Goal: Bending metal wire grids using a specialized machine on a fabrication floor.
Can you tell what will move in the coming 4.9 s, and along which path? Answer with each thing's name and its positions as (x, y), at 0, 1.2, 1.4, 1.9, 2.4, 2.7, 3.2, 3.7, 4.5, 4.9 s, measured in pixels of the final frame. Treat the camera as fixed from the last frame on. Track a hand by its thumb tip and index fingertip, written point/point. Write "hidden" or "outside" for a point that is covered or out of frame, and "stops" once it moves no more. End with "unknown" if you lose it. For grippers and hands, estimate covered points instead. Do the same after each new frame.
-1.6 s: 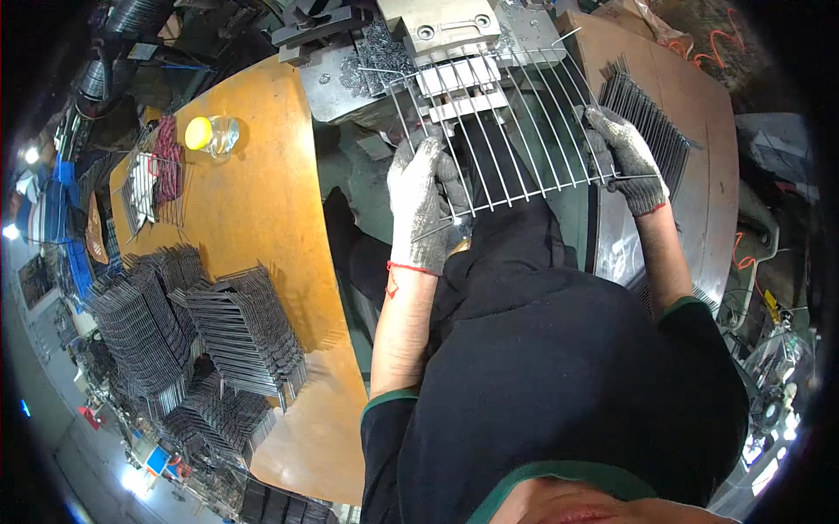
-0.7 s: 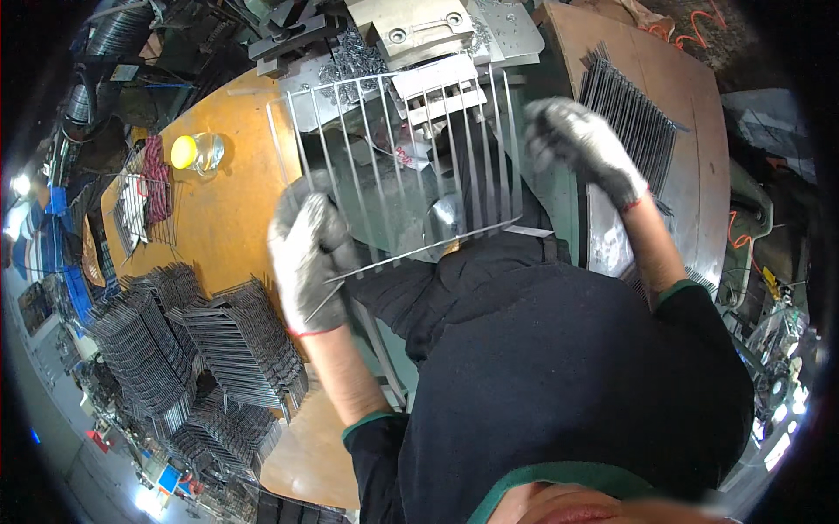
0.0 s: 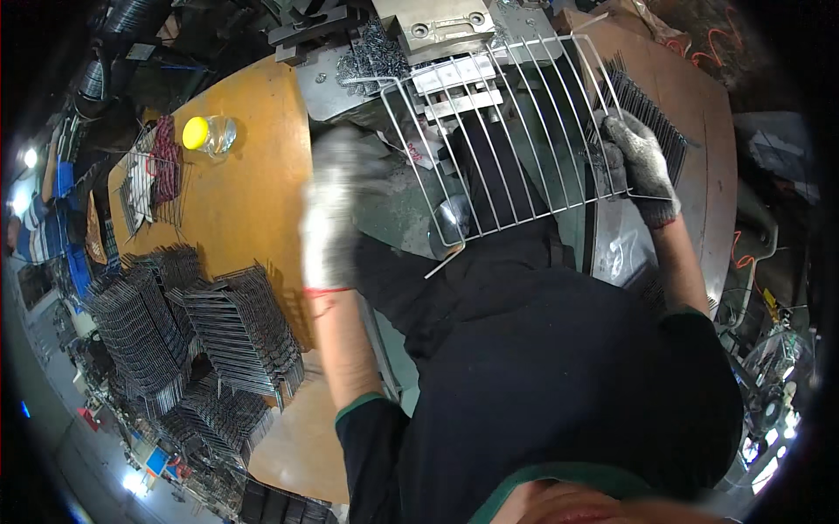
metal wire grid: (505, 136) (445, 143) (436, 144) (642, 138) (632, 136) (632, 136) hidden hidden hidden hidden
metal wire grid: hidden hidden hidden hidden hidden (209, 352) (491, 142) (489, 129) (433, 151) (482, 209)
left hand: (340, 139)/(359, 137) (360, 160)/(376, 152) (353, 162)/(366, 154) (196, 353)/(195, 369) (230, 404)/(236, 395) (191, 415)/(187, 395) (413, 146)/(417, 135) (424, 134)/(435, 130) (346, 168)/(355, 155) (445, 230)/(439, 191)
right hand: (606, 118)/(591, 118) (535, 115)/(524, 122) (529, 112)/(519, 126) (702, 171)/(692, 161) (679, 179)/(681, 173) (671, 137)/(674, 130) (579, 119)/(564, 120) (580, 104)/(565, 107) (530, 120)/(519, 114) (529, 139)/(501, 107)

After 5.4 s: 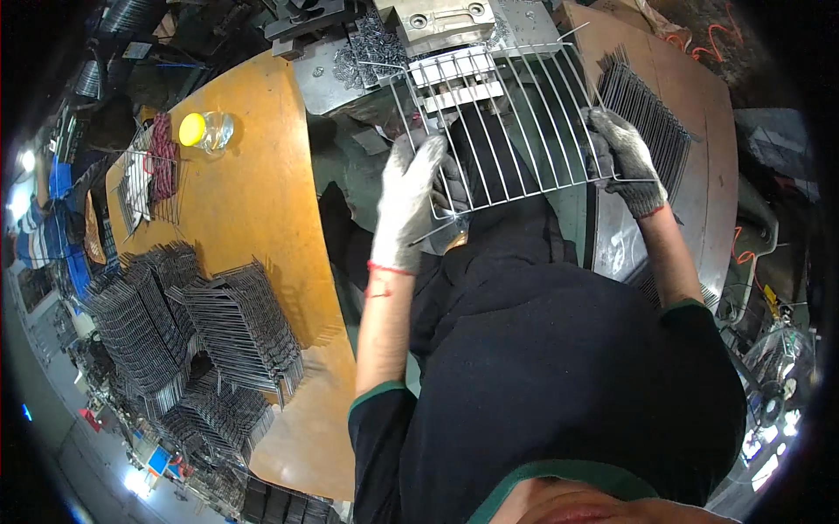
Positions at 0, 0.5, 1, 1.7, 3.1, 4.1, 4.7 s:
metal wire grid: (501, 128) (495, 122) (463, 135) (639, 116) (643, 133) hidden hidden
metal wire grid: hidden hidden hidden hidden (444, 175) (493, 116) (429, 141)
left hand: (425, 138)/(432, 137) (429, 133)/(436, 125) (388, 143)/(399, 136) (193, 330)/(192, 326) (349, 232)/(345, 213) (427, 128)/(437, 125) (342, 164)/(349, 156)
right hand: (596, 112)/(583, 115) (589, 105)/(574, 107) (561, 105)/(548, 110) (696, 154)/(679, 145) (550, 160)/(534, 149) (585, 98)/(571, 103) (537, 117)/(527, 118)

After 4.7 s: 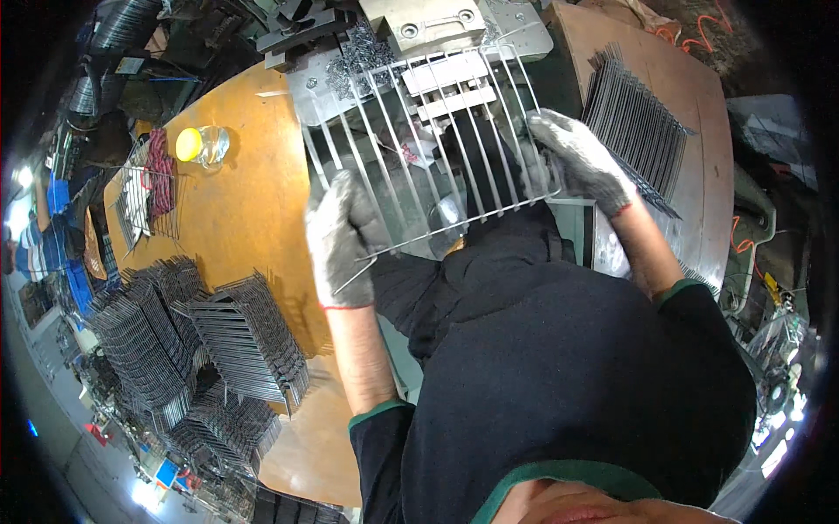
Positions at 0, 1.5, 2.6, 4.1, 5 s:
metal wire grid: (425, 149) (572, 94) (491, 127) (492, 154) (635, 128)
left hand: (340, 176)/(346, 167) (534, 135)/(512, 111) (421, 133)/(435, 126) (278, 249)/(275, 227) (217, 425)/(215, 415)
right hand: (532, 120)/(521, 121) (670, 185)/(649, 127) (581, 99)/(568, 102) (610, 128)/(595, 128) (695, 164)/(699, 159)

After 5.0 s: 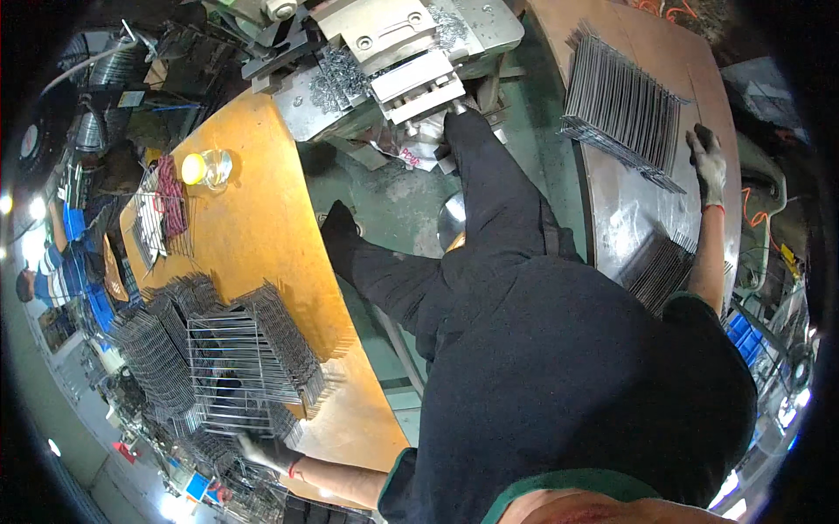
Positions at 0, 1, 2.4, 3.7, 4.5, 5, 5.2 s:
metal wire grid: (233, 373) (559, 97) (533, 82) (468, 130) (459, 121) (415, 145) (408, 147)
left hand: (236, 430)/(235, 421) (493, 129)/(486, 120) (471, 126)/(469, 118) (401, 157)/(402, 147) (397, 139)/(408, 131) (336, 174)/(349, 166) (331, 178)/(341, 169)
right hand: (690, 134)/(694, 128) (673, 120)/(652, 49) (626, 137)/(610, 41) (556, 97)/(542, 99) (553, 88)/(538, 90) (495, 108)/(484, 115) (509, 107)/(492, 114)

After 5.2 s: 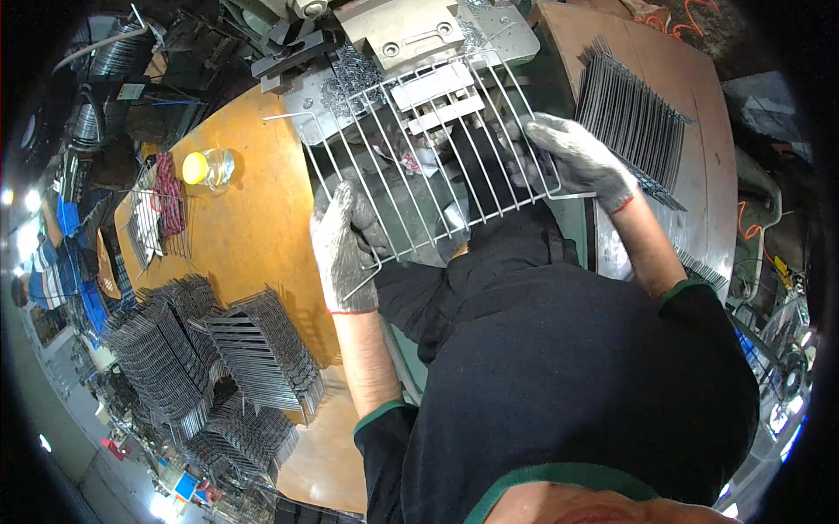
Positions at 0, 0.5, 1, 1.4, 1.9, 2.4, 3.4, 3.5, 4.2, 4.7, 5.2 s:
metal wire grid: (425, 160) (495, 222) (565, 178) (553, 145) (479, 141) (477, 134) (438, 163) (479, 144) (631, 123) (639, 119) hidden
metal wire grid: hidden hidden hidden hidden hidden hidden hidden hidden hidden (241, 305) (484, 140)
left hand: (345, 188)/(356, 178) (453, 253)/(455, 231) (447, 139)/(429, 95) (368, 185)/(361, 202) (410, 147)/(422, 146) (414, 141)/(424, 141) (325, 197)/(341, 185) (292, 230)/(301, 206) (263, 404)/(264, 399) (253, 384)/(240, 362) (417, 161)/(422, 146)
right hand: (526, 124)/(508, 129) (520, 234)/(484, 189) (647, 196)/(639, 179) (658, 147)/(646, 138) (567, 110)/(552, 111) (565, 99)/(552, 102) (544, 114)/(528, 116) (583, 111)/(565, 106) (687, 154)/(682, 152) (612, 131)/(598, 121) (567, 107)/(553, 110)

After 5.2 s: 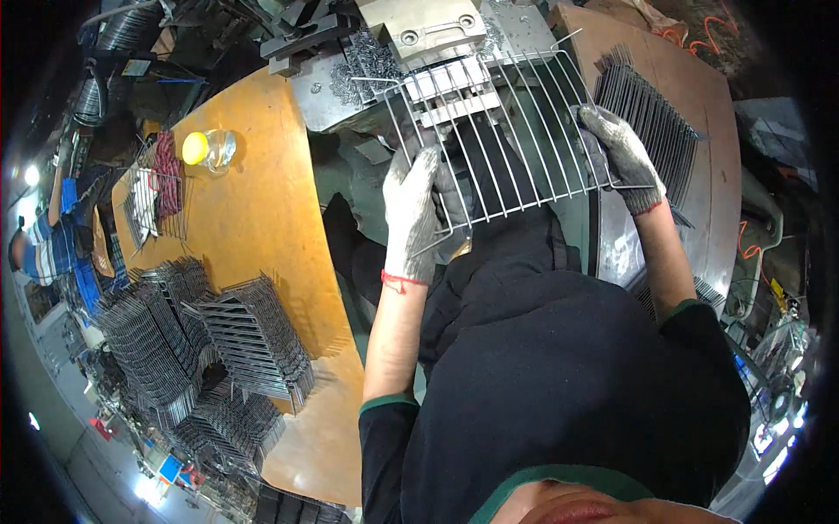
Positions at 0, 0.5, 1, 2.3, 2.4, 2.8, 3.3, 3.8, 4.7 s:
metal wire grid: (498, 139) (494, 132) (443, 153) (493, 137) (493, 136) (496, 131) (460, 149) (460, 158) (644, 135)
left hand: (427, 155)/(433, 140) (428, 146)/(436, 139) (363, 172)/(377, 163) (424, 146)/(431, 143) (425, 142)/(434, 142) (427, 139)/(438, 136) (379, 158)/(393, 154) (324, 195)/(346, 187) (234, 423)/(233, 414)
right hand: (585, 113)/(570, 115) (585, 104)/(572, 108) (531, 115)/(518, 116) (587, 114)/(574, 119) (586, 113)/(573, 118) (589, 111)/(574, 112) (547, 112)/(536, 119) (570, 124)/(552, 122) (695, 181)/(699, 178)

